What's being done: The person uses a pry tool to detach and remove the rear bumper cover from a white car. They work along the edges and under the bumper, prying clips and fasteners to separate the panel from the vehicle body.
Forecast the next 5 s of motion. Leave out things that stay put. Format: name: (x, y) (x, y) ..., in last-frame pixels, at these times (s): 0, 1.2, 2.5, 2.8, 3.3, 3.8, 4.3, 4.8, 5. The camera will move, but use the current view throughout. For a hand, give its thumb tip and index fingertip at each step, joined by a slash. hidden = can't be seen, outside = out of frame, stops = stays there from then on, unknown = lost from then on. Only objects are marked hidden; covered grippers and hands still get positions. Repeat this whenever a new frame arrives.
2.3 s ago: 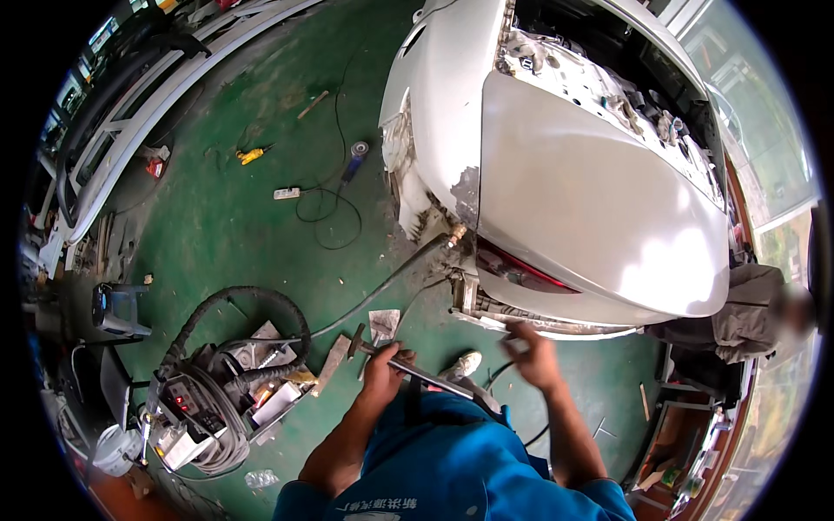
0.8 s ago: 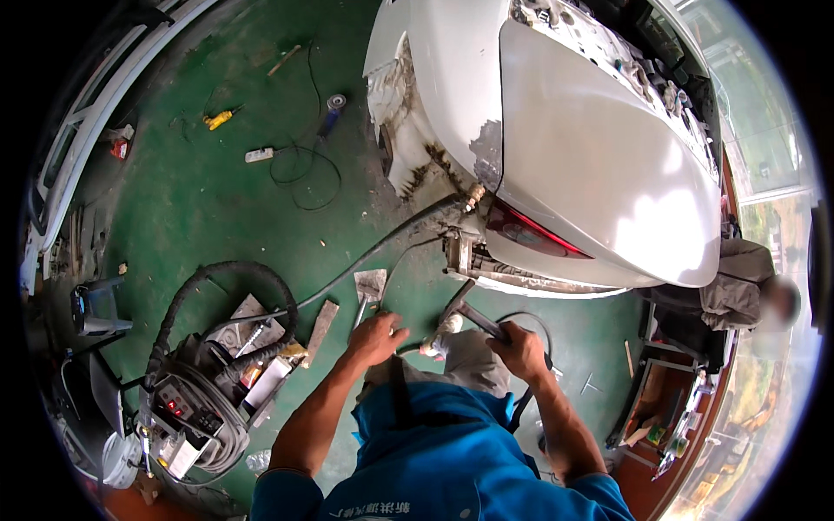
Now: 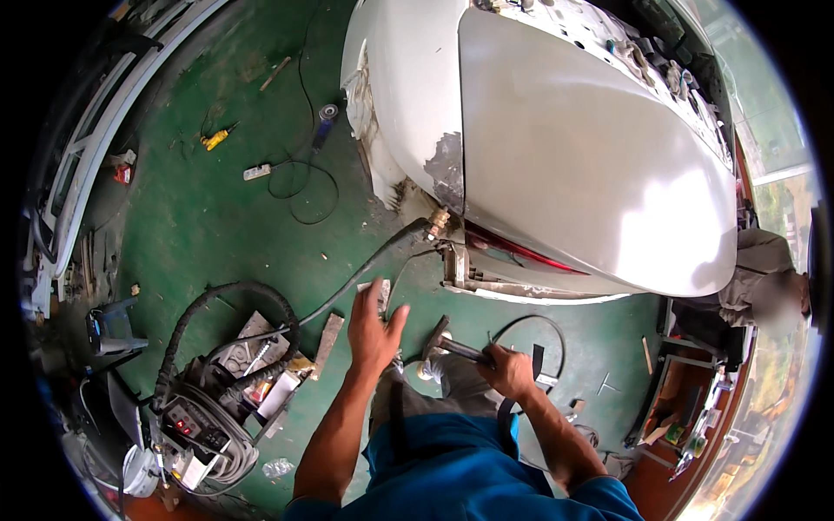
metal body hammer: (469, 352) (497, 338) (405, 387) (409, 364) (431, 322) (501, 280) (505, 265) (488, 285) (501, 268)
black welding cable with brass tip: (378, 257) (338, 333) (161, 440) (163, 450) (144, 440) stops
left hand: (405, 308)/(379, 281) (395, 321)/(388, 315) (160, 449)/(160, 459) (164, 455)/(165, 460) (193, 333)/(178, 315) (442, 191)/(491, 154) (444, 188)/(488, 149) (437, 190)/(486, 154) (436, 192)/(487, 155)
right hand: (481, 365)/(489, 358) (503, 355)/(512, 349) (414, 408)/(427, 397) (409, 387)/(423, 372) (433, 341)/(450, 324) (511, 296)/(525, 280) (516, 283)/(528, 268) (505, 291)/(517, 282) (513, 283)/(526, 276)

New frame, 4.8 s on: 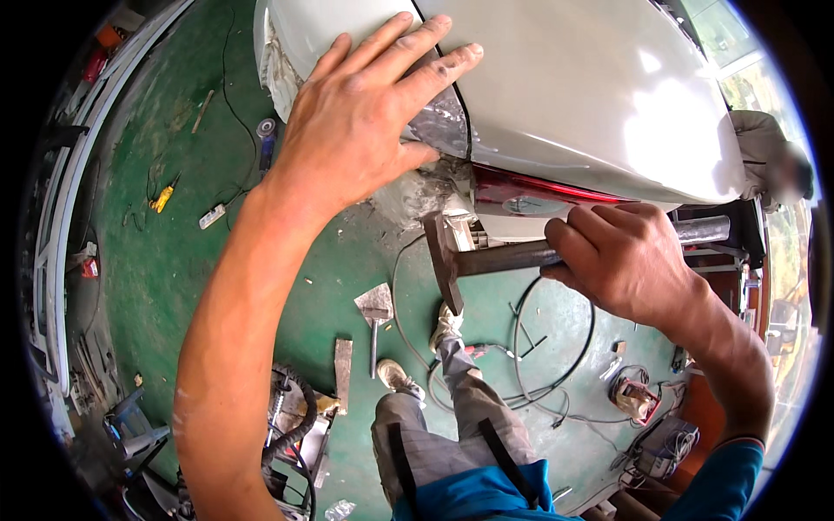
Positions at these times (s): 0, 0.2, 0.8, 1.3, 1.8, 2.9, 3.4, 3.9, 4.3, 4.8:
metal body hammer: (534, 254) (546, 223) (541, 243) (507, 380) (524, 364) (570, 164) (569, 190) (578, 188) (572, 352) (556, 344)
left hand: (413, 137)/(476, 51) (412, 140)/(478, 52) (419, 153)/(465, 48) (445, 165)/(453, 50) (435, 152)/(451, 53) (420, 158)/(452, 57) unknown
right hand: (560, 255)/(578, 237) (568, 241)/(587, 224) (564, 265)/(591, 240) (517, 397)/(519, 378) (534, 384)/(542, 367) (605, 185)/(614, 138) (602, 197)/(609, 143) (606, 196)/(632, 167) (580, 366)/(597, 344) (564, 356)/(570, 344)

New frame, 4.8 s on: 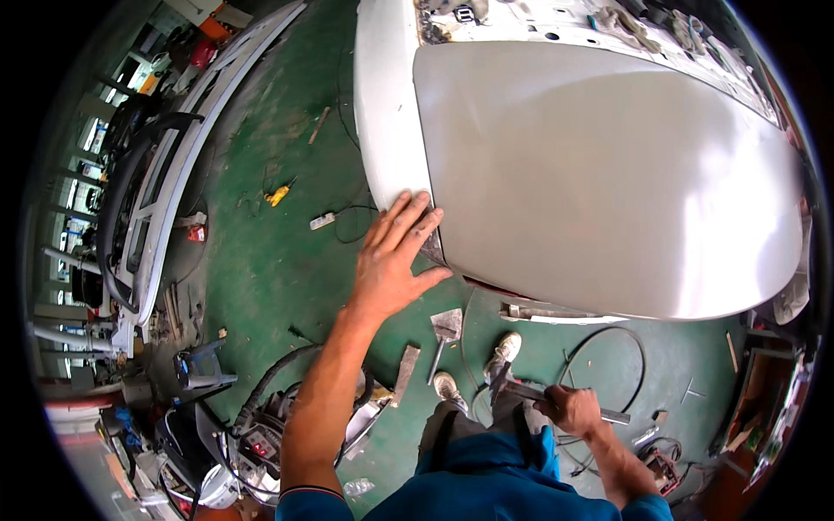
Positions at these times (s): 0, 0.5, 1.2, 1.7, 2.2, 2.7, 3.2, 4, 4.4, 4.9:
metal body hammer: (537, 396) (531, 381) (512, 288) (505, 298) (503, 340) (512, 389) (514, 375) (489, 392) (478, 406) (469, 405)
left hand: (442, 270)/(440, 211) (434, 261)/(445, 209) (432, 256)/(446, 210) (430, 257)/(445, 211) (435, 262)/(444, 211) (433, 205)/(425, 165) (443, 204)/(433, 164) (444, 202)/(432, 164) (447, 202)/(433, 162) (449, 209)/(434, 163)
right hand: (537, 407)/(551, 400) (543, 392)/(553, 365) (523, 300)/(530, 279) (523, 303)/(531, 280) (514, 355)/(538, 334) (514, 408)/(528, 391) (518, 393)/(532, 383) (494, 411)/(507, 404) (480, 426)/(490, 421) (467, 427)/(480, 425)

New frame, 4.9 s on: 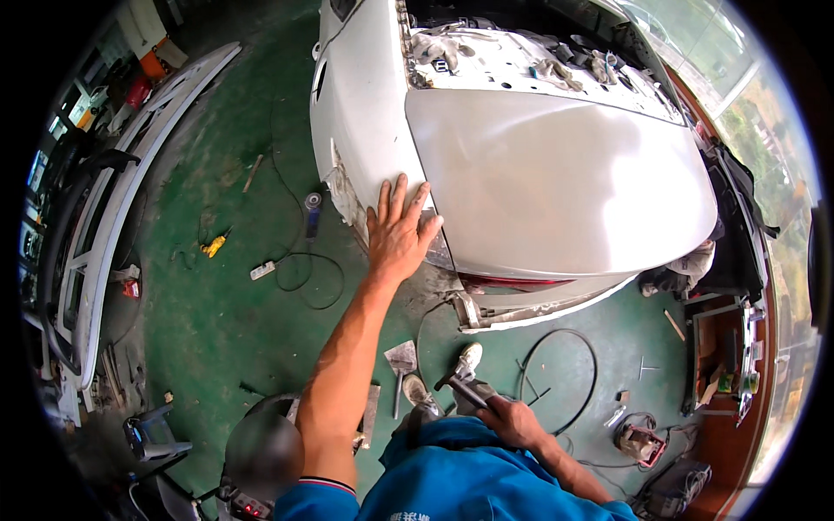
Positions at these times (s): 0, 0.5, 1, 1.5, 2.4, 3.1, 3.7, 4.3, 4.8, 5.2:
metal body hammer: (474, 396) (473, 376) (473, 368) (501, 296) (477, 292) (516, 280) (479, 294) (482, 293) (489, 289) (494, 281)
white trunk lid with red tail light: (563, 189) (563, 189) (585, 194) (595, 195) (610, 188) stops
left hand: (440, 222)/(424, 186) (442, 270)/(427, 204) unknown
right hand: (480, 414)/(488, 412) (483, 393)/(490, 387) (482, 380)/(489, 377) (504, 299)/(489, 304) (478, 297)/(468, 305) (506, 283)/(496, 293) (479, 296)/(472, 309) (476, 300)/(472, 314) (483, 294)/(479, 310) (482, 287)/(479, 303)

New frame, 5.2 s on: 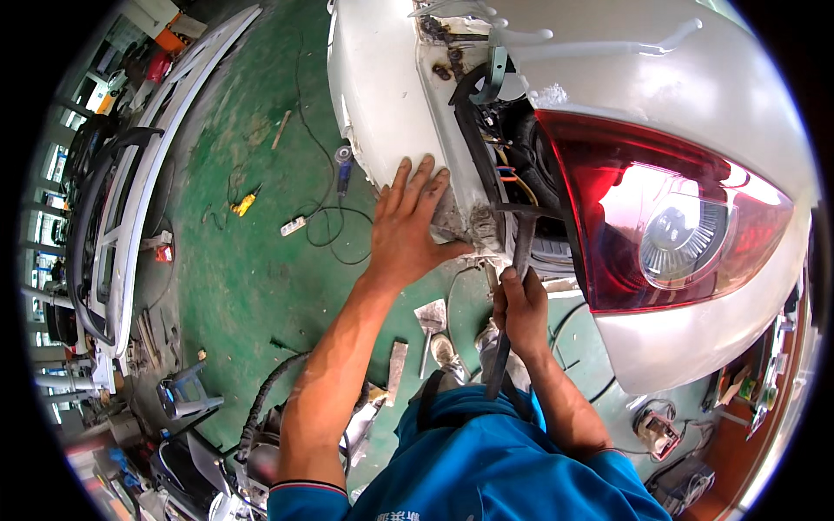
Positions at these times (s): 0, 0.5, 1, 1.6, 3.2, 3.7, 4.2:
metal body hammer: (520, 263) (517, 270) (539, 280) (511, 268) (576, 350) (566, 353) (561, 332)
white trunk lid with red tail light: (671, 167) (675, 164) (655, 169) (659, 169) (804, 206) outside outside
right hand: (504, 270)/(500, 287) (503, 279)/(500, 295) (529, 282)/(525, 300) (500, 272)/(500, 288) (568, 355)/(571, 364) (564, 362)/(566, 372) (562, 343)/(569, 335)

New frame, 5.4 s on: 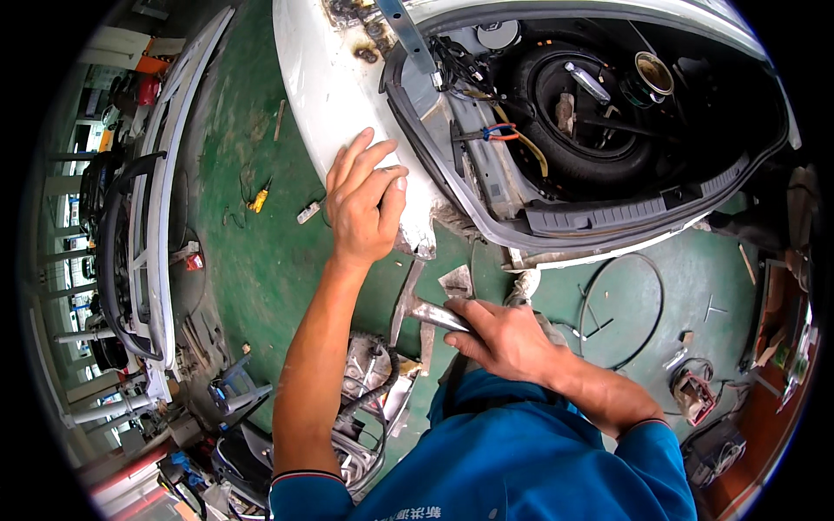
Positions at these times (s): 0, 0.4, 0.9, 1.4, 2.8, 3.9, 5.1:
metal body hammer: (450, 320) (446, 320) (451, 314) (481, 271) (531, 303) (520, 179) (500, 160)
right hand: (452, 340)/(455, 307) (452, 343)/(454, 309) (458, 338)/(458, 305) (469, 288)/(479, 269) (533, 318)/(539, 305) (552, 207)/(543, 189) (537, 168)/(495, 149)

